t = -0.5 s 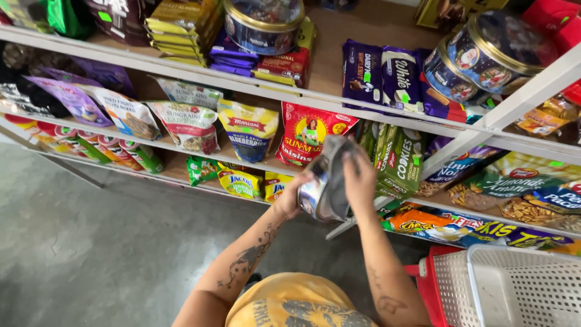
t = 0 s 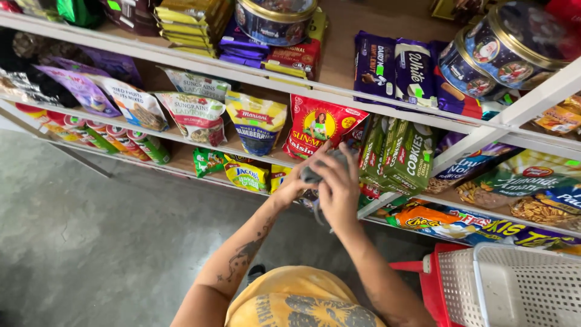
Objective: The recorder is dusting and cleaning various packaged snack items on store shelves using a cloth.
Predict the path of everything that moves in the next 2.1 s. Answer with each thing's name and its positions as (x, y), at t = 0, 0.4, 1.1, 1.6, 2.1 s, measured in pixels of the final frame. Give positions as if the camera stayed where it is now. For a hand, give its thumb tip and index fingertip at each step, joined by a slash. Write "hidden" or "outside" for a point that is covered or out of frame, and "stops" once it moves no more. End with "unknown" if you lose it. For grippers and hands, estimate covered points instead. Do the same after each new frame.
round blue Christmas cookie tin: hidden hidden (313, 169) (307, 178) (313, 155)
gray cleaning cloth: (323, 169) (316, 167) (353, 167) (324, 162) (330, 200)
left hand: (329, 187)/(330, 159) (320, 168)/(327, 136) (291, 154)/(294, 149) (298, 148)/(303, 136) (280, 149)/(283, 134)
right hand: (326, 169)/(318, 160) (315, 186)/(317, 166) (344, 168)/(351, 148) (318, 179)/(315, 157) (329, 168)/(342, 143)

